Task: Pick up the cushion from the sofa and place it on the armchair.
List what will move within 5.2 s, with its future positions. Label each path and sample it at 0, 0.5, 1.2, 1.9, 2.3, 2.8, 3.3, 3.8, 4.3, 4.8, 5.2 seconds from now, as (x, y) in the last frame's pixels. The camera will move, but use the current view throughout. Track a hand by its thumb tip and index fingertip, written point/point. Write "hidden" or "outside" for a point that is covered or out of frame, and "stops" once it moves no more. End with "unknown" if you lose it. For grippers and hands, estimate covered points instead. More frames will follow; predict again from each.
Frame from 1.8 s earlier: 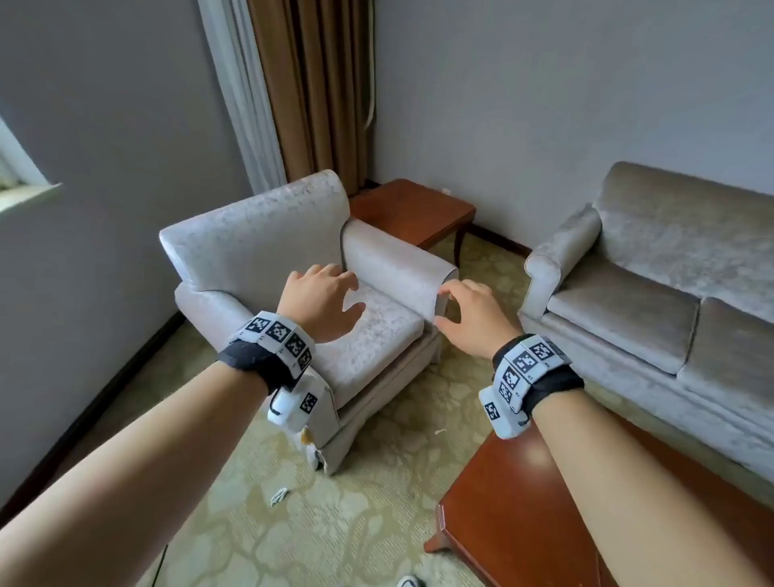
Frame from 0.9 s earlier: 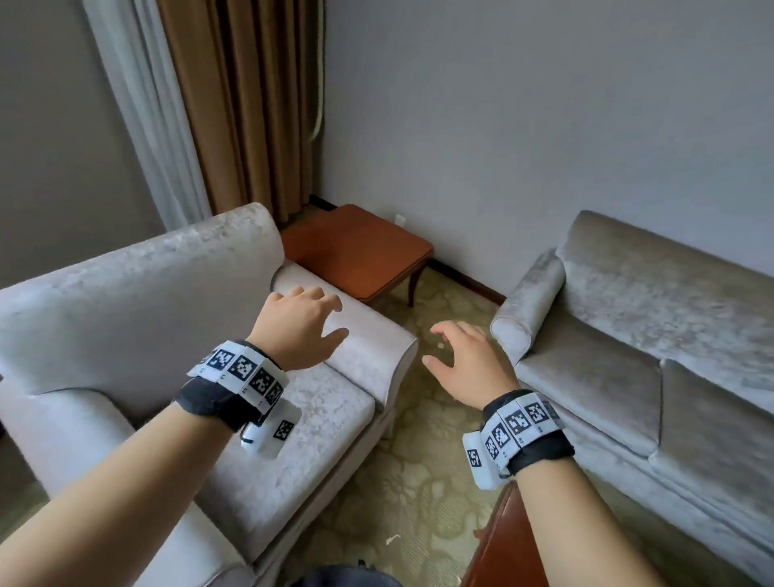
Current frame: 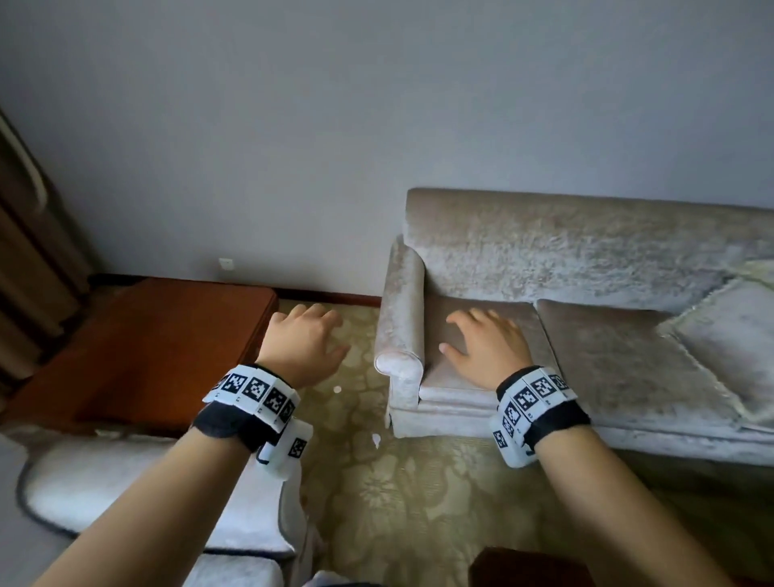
beige velvet fringed cushion: (762, 270) (762, 270) (762, 270) (762, 270) (762, 270) (762, 270) (762, 270) (762, 270) outside outside outside
left hand: (350, 343)/(338, 326) (456, 260)/(451, 250) (639, 253)/(638, 247) outside outside outside outside outside outside/(769, 271) outside outside
right hand: (443, 345)/(450, 323) (519, 282)/(530, 272) (716, 291)/(737, 289) outside outside outside outside outside outside outside outside

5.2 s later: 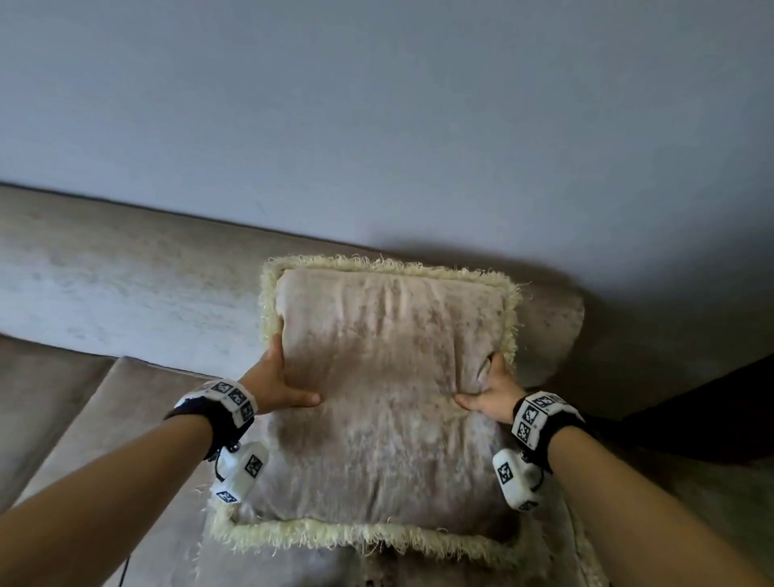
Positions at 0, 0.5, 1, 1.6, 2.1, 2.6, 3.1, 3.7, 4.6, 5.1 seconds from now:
beige velvet fringed cushion: (387, 402) (151, 387) outside outside outside outside hidden hidden hidden hidden
left hand: (324, 398)/(280, 318) (62, 439)/outside outside unknown
right hand: (453, 396)/(497, 350) (260, 366)/(316, 297) outside outside outside outside unknown

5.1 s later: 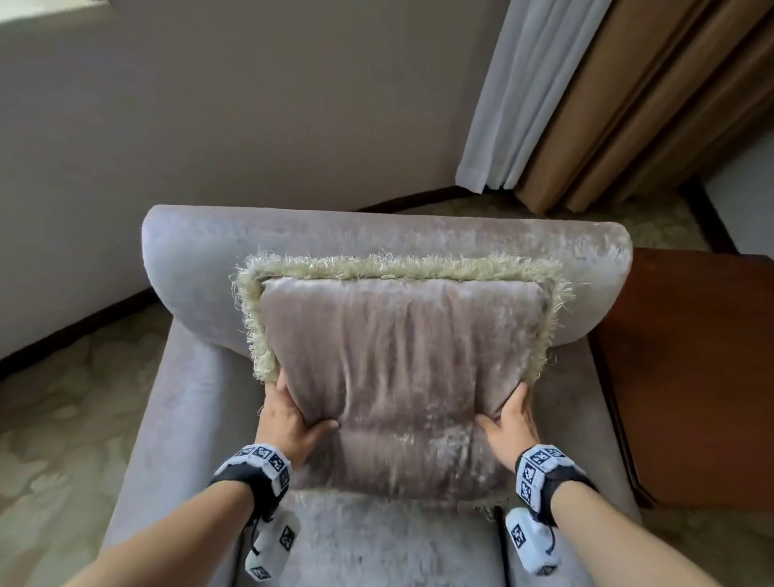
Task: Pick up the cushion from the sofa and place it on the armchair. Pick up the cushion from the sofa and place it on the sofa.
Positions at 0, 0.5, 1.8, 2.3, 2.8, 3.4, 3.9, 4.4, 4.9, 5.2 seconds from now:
beige velvet fringed cushion: (403, 381) (388, 388) (385, 398) (389, 410) (385, 488) (385, 488) hidden hidden hidden hidden
left hand: (339, 423)/(293, 363) (327, 438)/(283, 392) (288, 397)/(285, 354) (299, 398)/(300, 333) (561, 482)/(574, 434) unknown
right hand: (478, 416)/(522, 388) (454, 427)/(488, 397) (468, 392)/(500, 348) (488, 417)/(508, 353) outside unknown

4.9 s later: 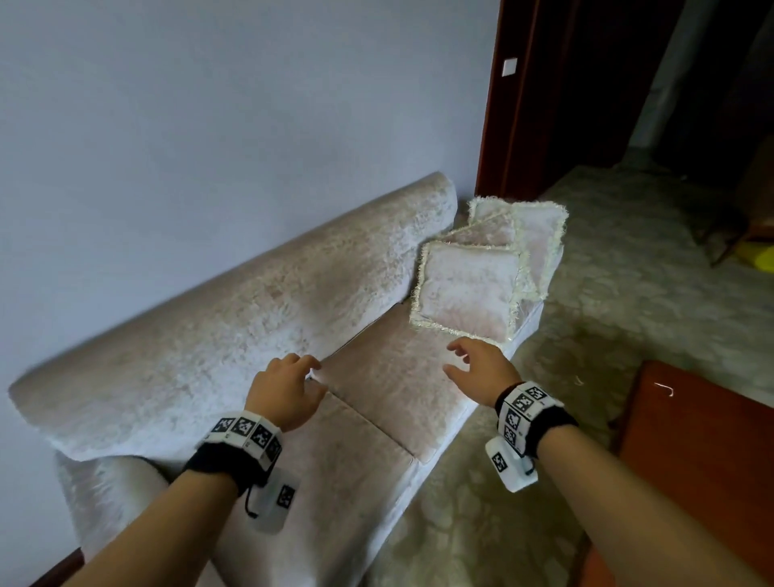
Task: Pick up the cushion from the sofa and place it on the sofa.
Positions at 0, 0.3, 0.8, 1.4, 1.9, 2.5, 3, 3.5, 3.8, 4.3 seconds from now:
beige velvet fringed cushion: (468, 290) (468, 290) (468, 290) (468, 290) (468, 290) (469, 282) (469, 282) (459, 259) (424, 247) (338, 267)
left hand: (326, 383)/(321, 367) (388, 323)/(382, 311) (488, 265)/(486, 258) (485, 250)/(480, 247) (455, 262)/(447, 261) (448, 276)/(430, 262) (450, 278)/(433, 263) (440, 268)/(421, 245) (410, 267)/(385, 239) (325, 301)/(274, 283)
right hand: (444, 366)/(447, 351) (486, 322)/(490, 312) (560, 277)/(566, 271) (557, 257)/(558, 254) (518, 270)/(519, 268) (492, 283)/(511, 282) (494, 293)/(510, 289) (482, 269)/(490, 258) (444, 257)/(444, 244) (355, 268)/(350, 249)

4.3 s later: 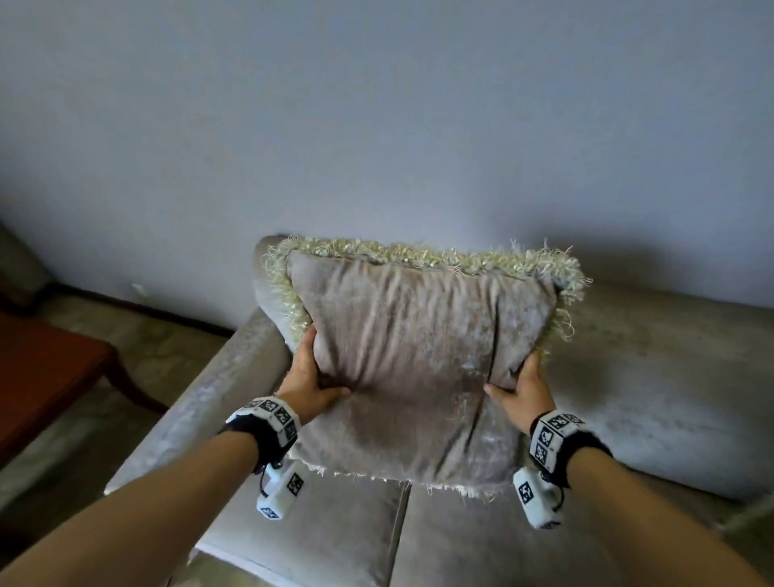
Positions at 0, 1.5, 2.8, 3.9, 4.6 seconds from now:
beige velvet fringed cushion: (417, 369) (342, 352) (325, 357) stops
left hand: (352, 392)/(318, 321) (289, 352)/(273, 318) (434, 417)/(438, 407) outside outside
right hand: (483, 385)/(521, 354) (374, 369)/(400, 356) (511, 489)/(530, 483) outside outside

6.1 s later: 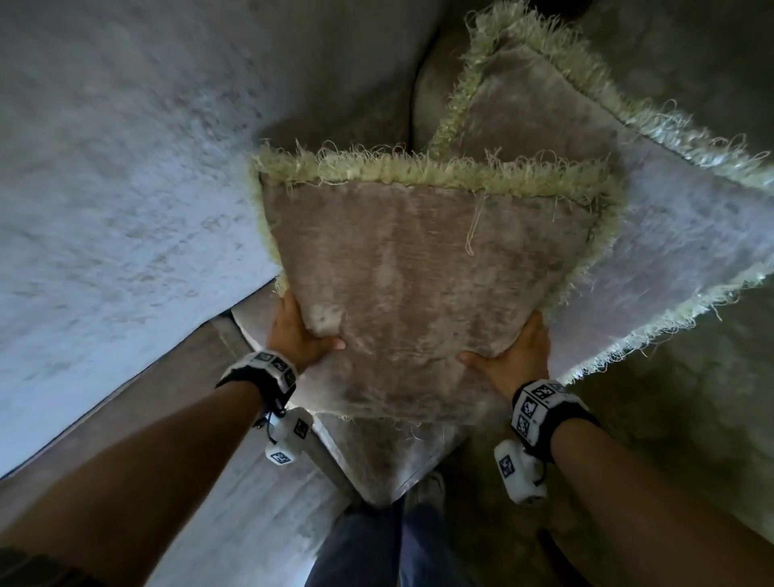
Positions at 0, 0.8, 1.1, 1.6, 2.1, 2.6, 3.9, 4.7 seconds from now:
beige velvet fringed cushion: (423, 284) (36, 452) outside outside outside outside outside outside
left hand: (350, 342)/(303, 286) outside outside outside outside outside outside outside
right hand: (460, 350)/(537, 309) (174, 481)/(264, 324) (24, 497)/(86, 358) outside/(10, 356) (36, 467)/(104, 377) outside/(29, 415) outside outside

